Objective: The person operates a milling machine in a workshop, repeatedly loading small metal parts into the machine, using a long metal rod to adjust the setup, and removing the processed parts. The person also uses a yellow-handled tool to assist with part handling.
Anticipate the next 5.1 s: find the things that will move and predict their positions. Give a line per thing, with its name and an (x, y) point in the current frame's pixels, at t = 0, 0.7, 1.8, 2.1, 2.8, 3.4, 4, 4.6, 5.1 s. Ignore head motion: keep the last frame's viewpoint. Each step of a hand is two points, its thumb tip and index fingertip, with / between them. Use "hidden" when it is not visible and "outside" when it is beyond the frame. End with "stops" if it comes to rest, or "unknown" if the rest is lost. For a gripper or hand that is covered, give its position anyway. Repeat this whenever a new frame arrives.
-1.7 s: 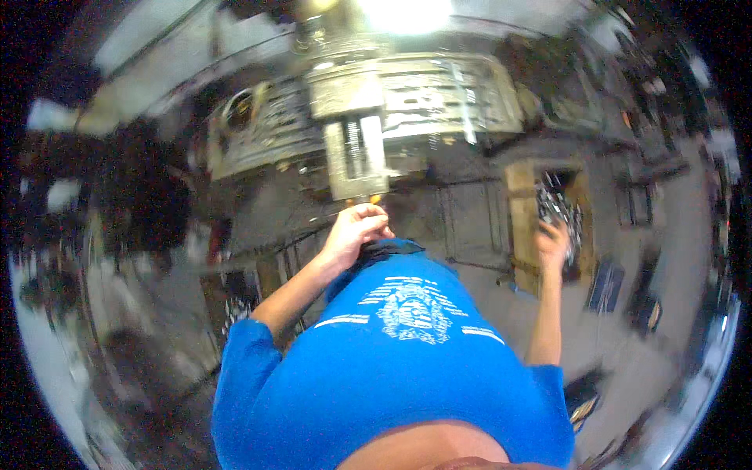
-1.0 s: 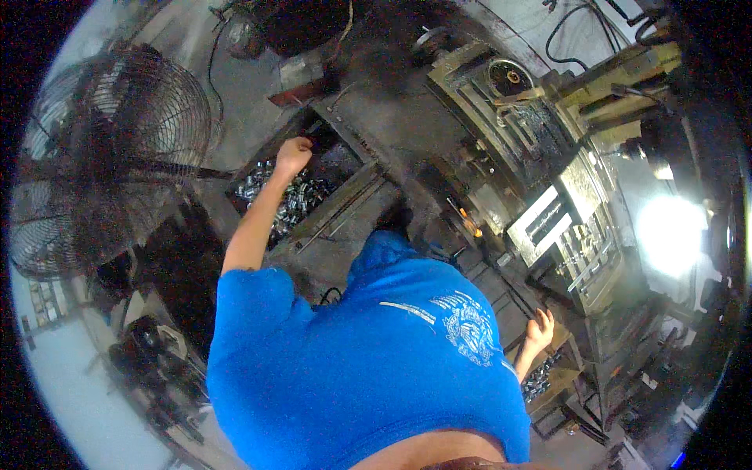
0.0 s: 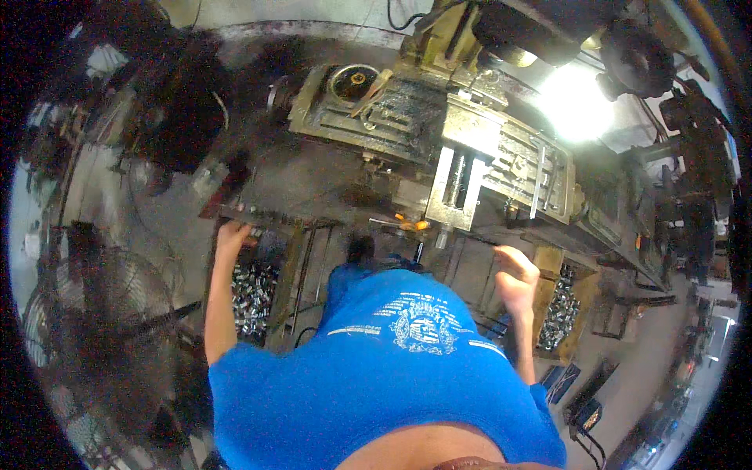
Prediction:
dark hexagonal metal holder nut: hidden hidden (463, 205) (467, 208) (471, 215) (469, 210) (468, 218) (483, 205) (469, 198)
small silver threaded fitting: hidden hidden (451, 207) (455, 208) (460, 214) (458, 207) (460, 217) (470, 208) (455, 197)
left hand: (250, 228)/(250, 232) (439, 193)/(431, 196) (449, 207)/(453, 208) (455, 212)/(457, 205) (458, 214)/(465, 210) (451, 206)/(464, 204) (456, 214)/(461, 213) (423, 212)/(430, 211) (451, 201)/(454, 196)
right hand: (500, 275)/(499, 251) (447, 230)/(436, 213) (470, 237)/(463, 218) (476, 240)/(467, 222) (476, 249)/(472, 228) (471, 243)/(470, 222) (474, 248)/(471, 232) (485, 246)/(481, 220) (472, 236)/(463, 213)

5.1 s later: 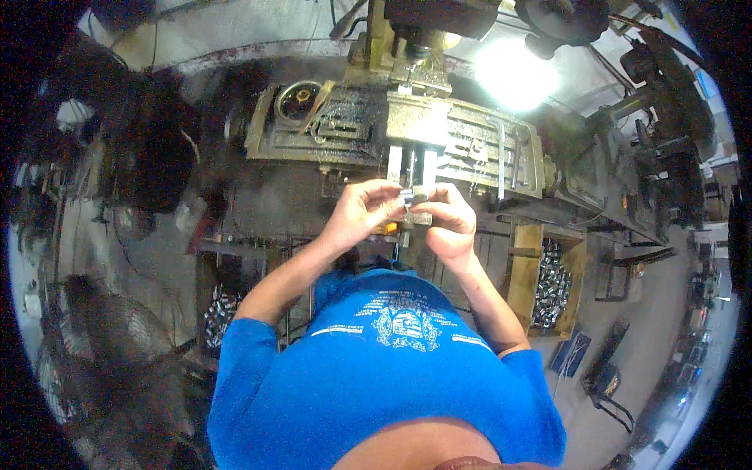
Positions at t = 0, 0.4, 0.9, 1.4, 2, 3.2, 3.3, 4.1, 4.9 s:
dark hexagonal metal holder nut: (419, 194) (378, 142) (390, 95) (398, 94) (407, 93) (409, 95) (409, 95) (406, 96) (402, 92)
small silver threaded fitting: (405, 195) (368, 143) (383, 95) hidden hidden hidden hidden hidden hidden
left hand: (401, 200)/(406, 194) (369, 142)/(373, 140) (380, 89)/(383, 91) (376, 98)/(372, 93) (374, 115)/(396, 94) (379, 112)/(396, 95) (378, 112)/(394, 93) (385, 111)/(402, 102) (385, 111)/(406, 95)
right hand: (430, 230)/(415, 210) (430, 228)/(423, 195) (468, 280)/(468, 256) (479, 274)/(479, 254) (475, 280)/(475, 262) (466, 293)/(469, 276) (466, 293)/(470, 276) (457, 294)/(463, 276) (451, 292)/(456, 277)

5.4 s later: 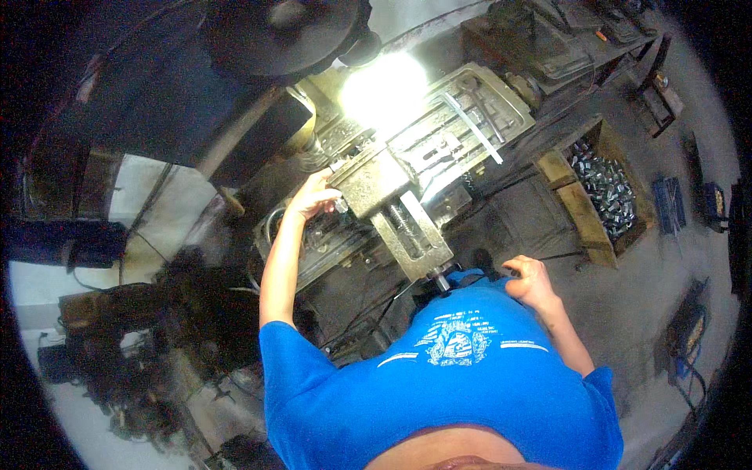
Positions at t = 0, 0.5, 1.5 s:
dark hexagonal metal holder nut: (337, 164) (334, 168) (328, 188)
left hand: (341, 193)/(345, 163) (333, 194)/(338, 171) (317, 189)/(320, 186)

